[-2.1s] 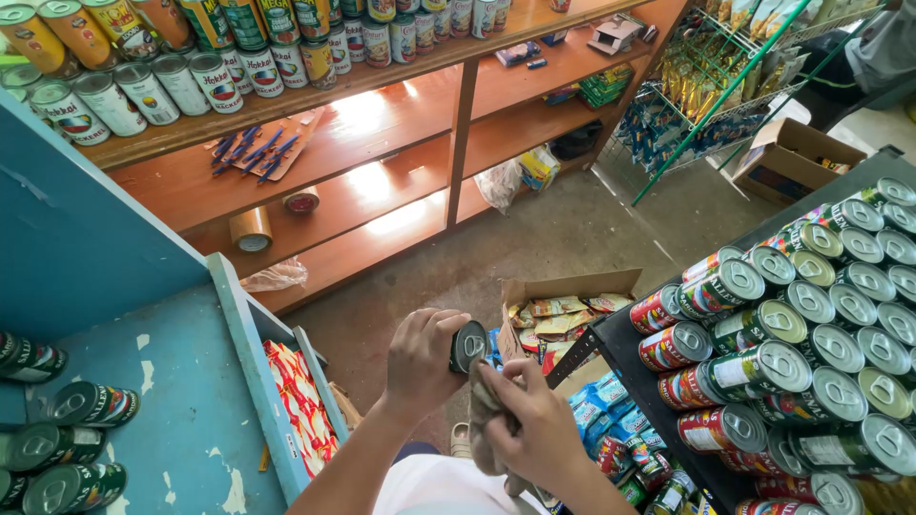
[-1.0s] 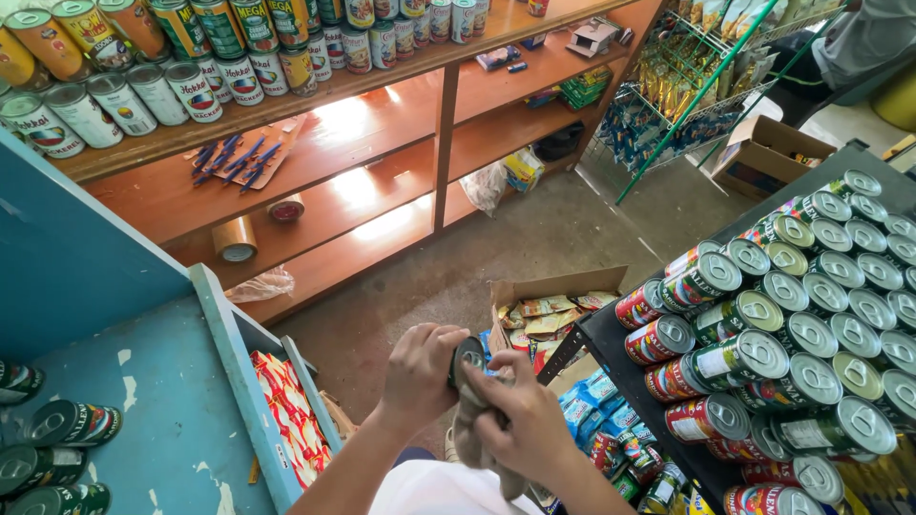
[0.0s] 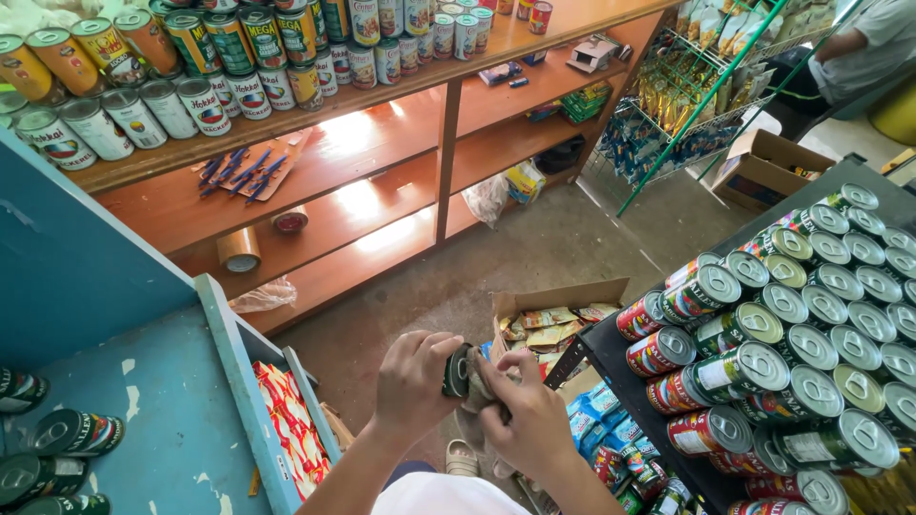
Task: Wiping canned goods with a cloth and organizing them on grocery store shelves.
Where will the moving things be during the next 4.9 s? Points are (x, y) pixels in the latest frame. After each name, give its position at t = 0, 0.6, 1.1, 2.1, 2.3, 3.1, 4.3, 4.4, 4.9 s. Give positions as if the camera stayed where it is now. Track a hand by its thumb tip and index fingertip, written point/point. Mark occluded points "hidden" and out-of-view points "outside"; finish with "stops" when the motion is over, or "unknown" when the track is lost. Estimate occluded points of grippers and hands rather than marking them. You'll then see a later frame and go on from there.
green sardine can: (454, 372) (459, 367) (455, 380) (405, 339) (418, 345) (456, 368) (461, 370) (462, 376) (459, 363)
gray-brown wiping cloth: (478, 401) (478, 431) (473, 429) (436, 382) (444, 381) (488, 394) (471, 431) (480, 414) (491, 402)
left hand: (466, 377)/(458, 341) (468, 367)/(460, 334) (458, 386)/(458, 350) (419, 348)/(403, 312) (428, 353)/(415, 315) (473, 383)/(459, 338) (465, 370)/(464, 338) (469, 385)/(469, 343) (475, 375)/(465, 333)
right hand: (493, 409)/(476, 359) (484, 428)/(463, 379) (483, 412)/(462, 368) (441, 383)/(419, 345) (452, 388)/(428, 345) (495, 398)/(477, 351) (485, 415)/(463, 373) (496, 401)/(474, 361) (499, 396)/(480, 354)

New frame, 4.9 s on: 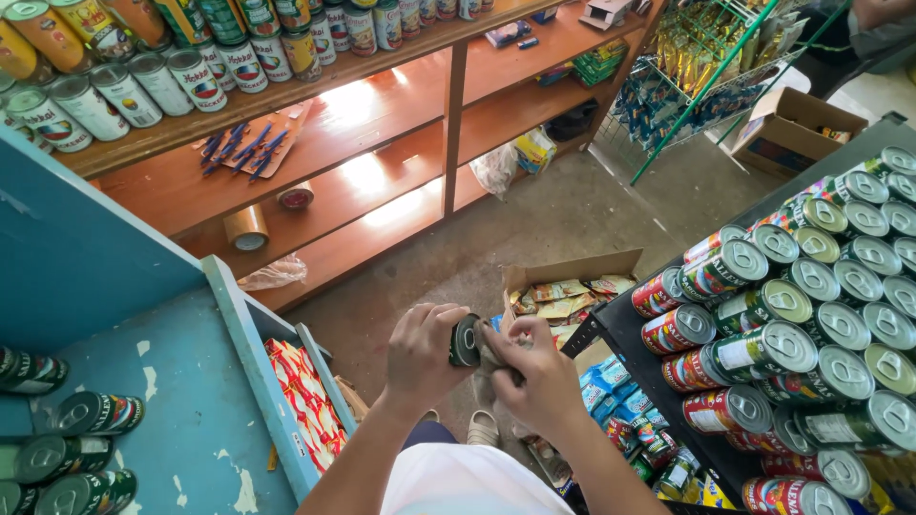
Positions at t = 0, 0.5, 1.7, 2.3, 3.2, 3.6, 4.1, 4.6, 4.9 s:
green sardine can: (461, 342) (466, 344) (464, 347) (462, 333) (481, 354) (477, 348) (473, 356) (471, 352) (460, 345)
gray-brown wiping cloth: (494, 379) (489, 398) (490, 385) (480, 402) (504, 418) (498, 404) (486, 410) (484, 408) (487, 394)
left hand: (477, 352)/(466, 312) (477, 351)/(466, 314) (479, 353)/(470, 317) (466, 340)/(461, 306) (494, 357)/(486, 324) (493, 348)/(479, 317) (482, 361)/(477, 323) (482, 351)/(476, 319) (469, 355)/(461, 317)
right hand: (502, 374)/(482, 332) (498, 386)/(476, 348) (504, 370)/(482, 328) (491, 382)/(466, 343) (516, 382)/(495, 340) (512, 390)/(489, 348) (492, 399)/(474, 356) (496, 390)/(486, 333) (500, 411)/(467, 371)

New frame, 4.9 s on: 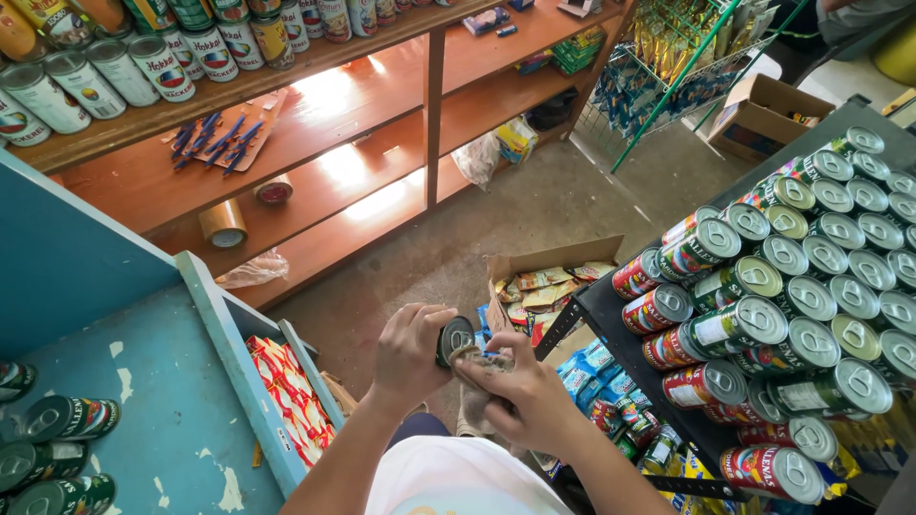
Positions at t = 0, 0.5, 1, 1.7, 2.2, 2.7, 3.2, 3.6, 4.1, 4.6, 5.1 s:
green sardine can: (451, 342) (451, 337) (455, 330) (474, 336) (467, 328) (463, 333) (460, 333) (445, 331) (456, 353) (471, 334) (480, 336)
left hand: (460, 351)/(451, 313) (473, 341)/(449, 308) (467, 340)/(454, 303) (488, 344)/(474, 307) (476, 337)/(465, 299) (482, 339)/(462, 305) (471, 340)/(460, 306) (460, 340)/(443, 303) (469, 354)/(456, 322) (475, 335)/(471, 304) (482, 341)/(484, 305)
right hand: (494, 406)/(459, 368) (494, 387)/(476, 339) (492, 393)/(471, 349) (504, 386)/(484, 340) (502, 402)/(481, 350) (506, 398)/(481, 351) (495, 389)/(472, 341) (486, 395)/(460, 348) (490, 399)/(466, 353) (492, 398)/(470, 348) (501, 392)/(480, 346)

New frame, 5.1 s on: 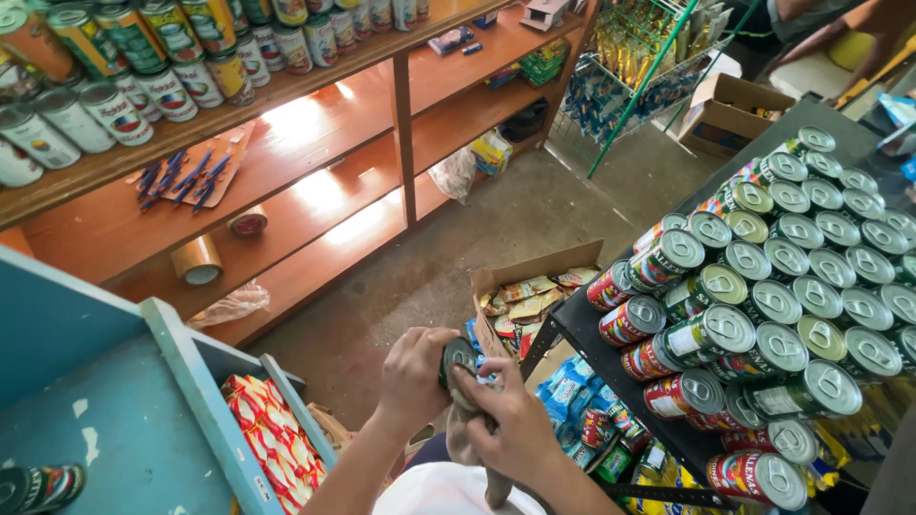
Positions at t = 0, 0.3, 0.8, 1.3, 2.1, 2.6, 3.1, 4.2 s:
green sardine can: (454, 365) (457, 344) (447, 318) (439, 276) (353, 231) (372, 307) (361, 357) (374, 363)
gray-brown wiping cloth: (467, 429) (477, 398) (470, 372) (450, 297) (361, 249) (541, 301) (374, 399) (407, 415)
left hand: (457, 368)/(456, 334) (468, 356)/(458, 315) (465, 340)/(448, 293) (423, 238)/(450, 247) (339, 194)/(367, 197) (318, 263)/(373, 259) (308, 357)/(341, 326) (335, 352)/(373, 335)
right hand: (478, 421)/(455, 374) (489, 406)/(466, 362) (486, 369)/(466, 331) (453, 253)/(461, 227) (359, 217)/(353, 188) (554, 251)/(567, 239) (382, 402)/(346, 371) (379, 387)/(385, 315)

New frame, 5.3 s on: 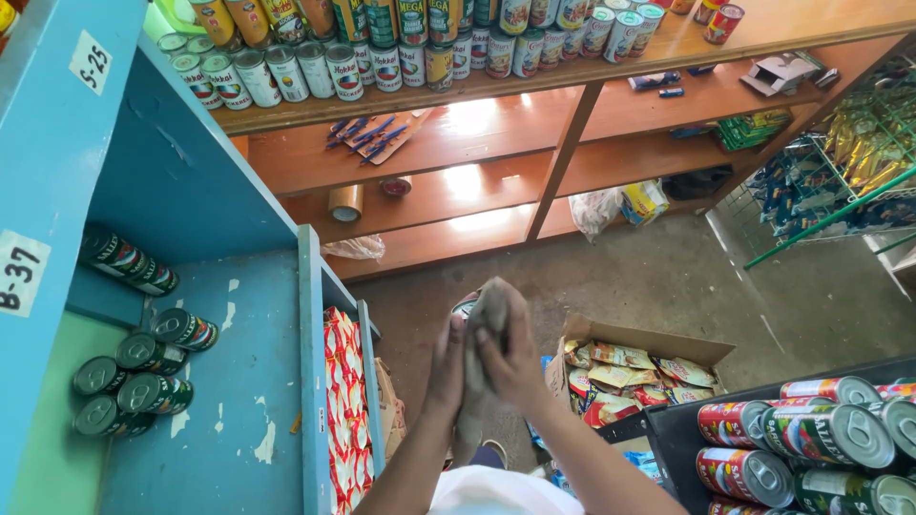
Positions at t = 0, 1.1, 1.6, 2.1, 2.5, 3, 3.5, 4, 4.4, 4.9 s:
green sardine can: (467, 326) (460, 304) (457, 308) (463, 315) (465, 315) (473, 314) (467, 316) (456, 322) (411, 327) (231, 339)
gray-brown wiping cloth: (482, 358) (480, 339) (495, 366) (501, 367) (509, 344) (504, 349) (493, 349) (485, 356) (460, 370) (234, 295)
left hand: (460, 323)/(477, 299) (437, 274)/(468, 287) (428, 277)/(464, 284) (432, 283)/(462, 293) (445, 283)/(467, 296) (450, 283)/(478, 297) (448, 288)/(458, 300) (428, 290)/(462, 301) (371, 299)/(402, 298) (195, 356)/(179, 325)
right hand: (481, 333)/(498, 288) (484, 346)/(483, 318) (491, 346)/(506, 323) (491, 347)/(512, 332) (492, 347)/(511, 326) (482, 354)/(509, 324) (489, 361)/(497, 328) (475, 363)/(481, 323) (441, 363)/(434, 310) (263, 287)/(241, 275)

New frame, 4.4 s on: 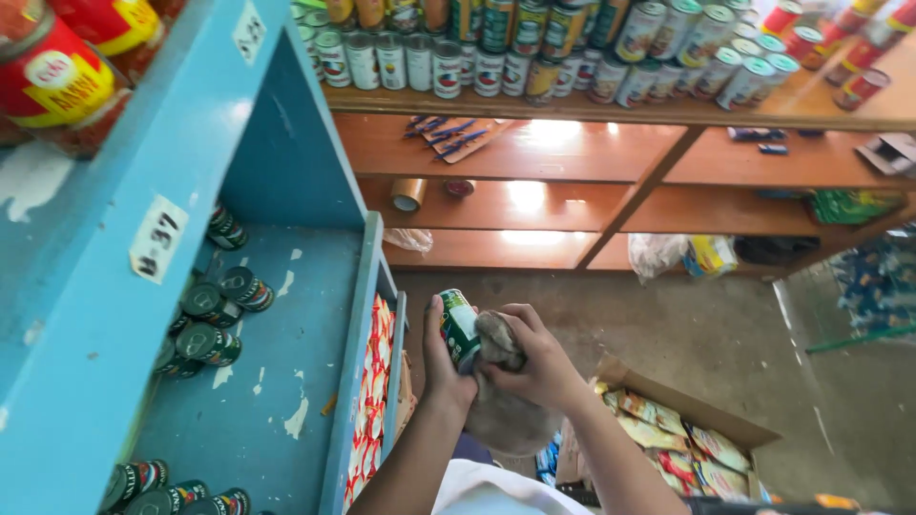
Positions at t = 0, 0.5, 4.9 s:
green sardine can: (459, 330) (304, 304) hidden
gray-brown wiping cloth: (502, 383) (328, 281) (328, 281)
left hand: (429, 295)/(455, 300) (273, 313)/(261, 281) outside
right hand: (484, 372)/(488, 319) (340, 263)/(321, 247) outside

